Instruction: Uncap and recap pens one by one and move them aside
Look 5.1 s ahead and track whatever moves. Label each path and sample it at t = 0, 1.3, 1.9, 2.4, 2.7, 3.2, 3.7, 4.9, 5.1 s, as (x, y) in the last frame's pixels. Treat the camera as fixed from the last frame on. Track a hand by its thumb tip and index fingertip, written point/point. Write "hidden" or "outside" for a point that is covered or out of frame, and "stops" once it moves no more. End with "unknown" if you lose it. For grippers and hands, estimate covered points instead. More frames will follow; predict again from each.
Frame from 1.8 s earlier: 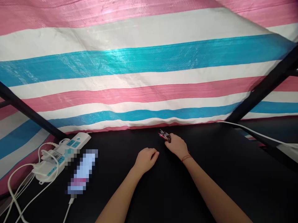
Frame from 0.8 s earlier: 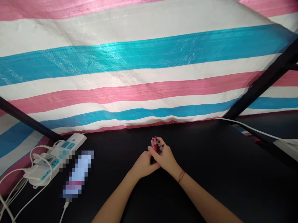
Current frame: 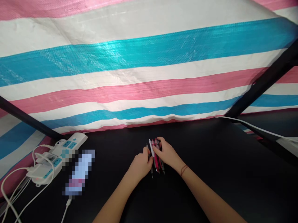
gray pen with clear barrel: hidden (165, 156) (164, 144) (162, 142) (157, 139) (153, 141) (147, 141) (148, 139) (149, 139)
left hand: (151, 157)/(150, 155) (170, 180)/(166, 156) (170, 182)/(169, 161) (159, 155)/(155, 149) (149, 145)/(150, 142) (147, 142)/(146, 141) (141, 139)/(140, 139) (135, 137)/(137, 137) (136, 138)/(136, 137)
right hand: (154, 147)/(155, 139) (162, 144)/(158, 143) (166, 136)/(167, 129) (167, 135)/(169, 133) (164, 135)/(166, 135) (161, 134)/(163, 141) (157, 140)/(157, 146) (156, 140)/(156, 140) (159, 136)/(158, 142)

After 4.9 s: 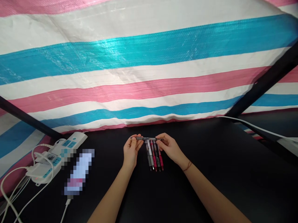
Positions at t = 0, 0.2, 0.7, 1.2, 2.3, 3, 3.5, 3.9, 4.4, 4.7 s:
right hand: (156, 140)/(156, 140) (159, 135)/(158, 141) (158, 138)/(158, 141) (161, 134)/(159, 140) (168, 134)/(167, 136) (169, 134)/(168, 133) (161, 138)/(161, 137) (161, 135)/(160, 141) (159, 139)/(159, 138) (159, 140)/(159, 136)

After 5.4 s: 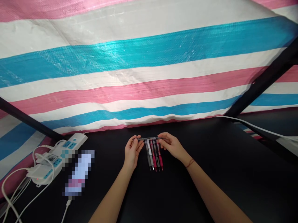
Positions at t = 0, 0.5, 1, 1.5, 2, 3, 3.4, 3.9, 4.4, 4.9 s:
gray pen with clear barrel: (149, 139) (150, 139) (153, 138) (156, 138) (162, 137) (163, 150) stops
left hand: (137, 138)/(136, 137) (138, 138)/(137, 139) (143, 140)/(142, 139) (147, 142)/(147, 140) (158, 150)/(156, 148) (166, 155)/(163, 151) stops
right hand: (158, 140)/(158, 138) (159, 138)/(159, 142) (163, 133)/(163, 141) (164, 132)/(163, 137) (165, 133)/(170, 128) (162, 138)/(165, 133) (161, 139)/(163, 134) (161, 139)/(163, 133) (161, 139)/(162, 134) (161, 139)/(162, 131)

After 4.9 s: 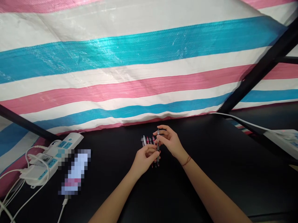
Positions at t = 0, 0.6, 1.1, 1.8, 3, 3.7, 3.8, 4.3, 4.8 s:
gray pen with clear barrel: (158, 147) (158, 145) (161, 133) (168, 129) stops
pink pen with clear barrel: (156, 152) (156, 152) (156, 152) (156, 152) (156, 152) (156, 141) (157, 139) (153, 136) (143, 140)
left hand: (162, 152)/(158, 149) (160, 152)/(157, 148) (151, 146)/(151, 145) (157, 155)/(158, 146) (153, 151)/(154, 143) (152, 151)/(154, 146) (152, 150)/(153, 144) (144, 142)/(147, 139) (130, 136)/(131, 137)
right hand: (156, 136)/(158, 128) (157, 135)/(158, 129) (158, 133)/(158, 135) (171, 135)/(169, 134) (156, 145)/(153, 145) (156, 135)/(154, 130) (156, 134)/(157, 124) (161, 129)/(160, 135) (153, 140)/(154, 148)

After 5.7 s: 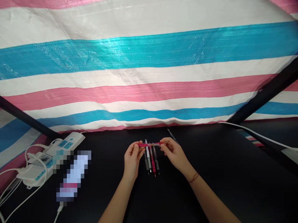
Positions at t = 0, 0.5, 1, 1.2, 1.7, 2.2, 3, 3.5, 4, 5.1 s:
right hand: (160, 144)/(160, 142) (161, 141)/(159, 145) (161, 141)/(164, 149) (162, 141)/(160, 142) (162, 142)/(161, 142) (167, 139)/(166, 139) (174, 140)/(173, 138) (170, 138)/(171, 139) (168, 139)/(168, 138) (162, 143)/(161, 146)

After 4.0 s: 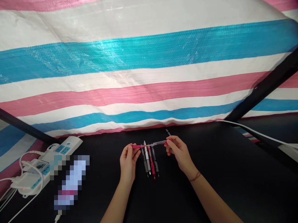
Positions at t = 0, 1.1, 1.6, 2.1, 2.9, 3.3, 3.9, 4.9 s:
left hand: (131, 144)/(131, 145) (135, 146)/(136, 146) (134, 145)/(134, 146) (135, 146)/(135, 146) (135, 146)/(135, 146) (135, 146)/(136, 146) stops
right hand: (166, 140)/(167, 140) (161, 145)/(160, 148) (163, 142)/(163, 150) (163, 143)/(164, 148) (160, 147)/(159, 143) (160, 148)/(158, 145) (160, 148)/(158, 150) (160, 148)/(157, 145)

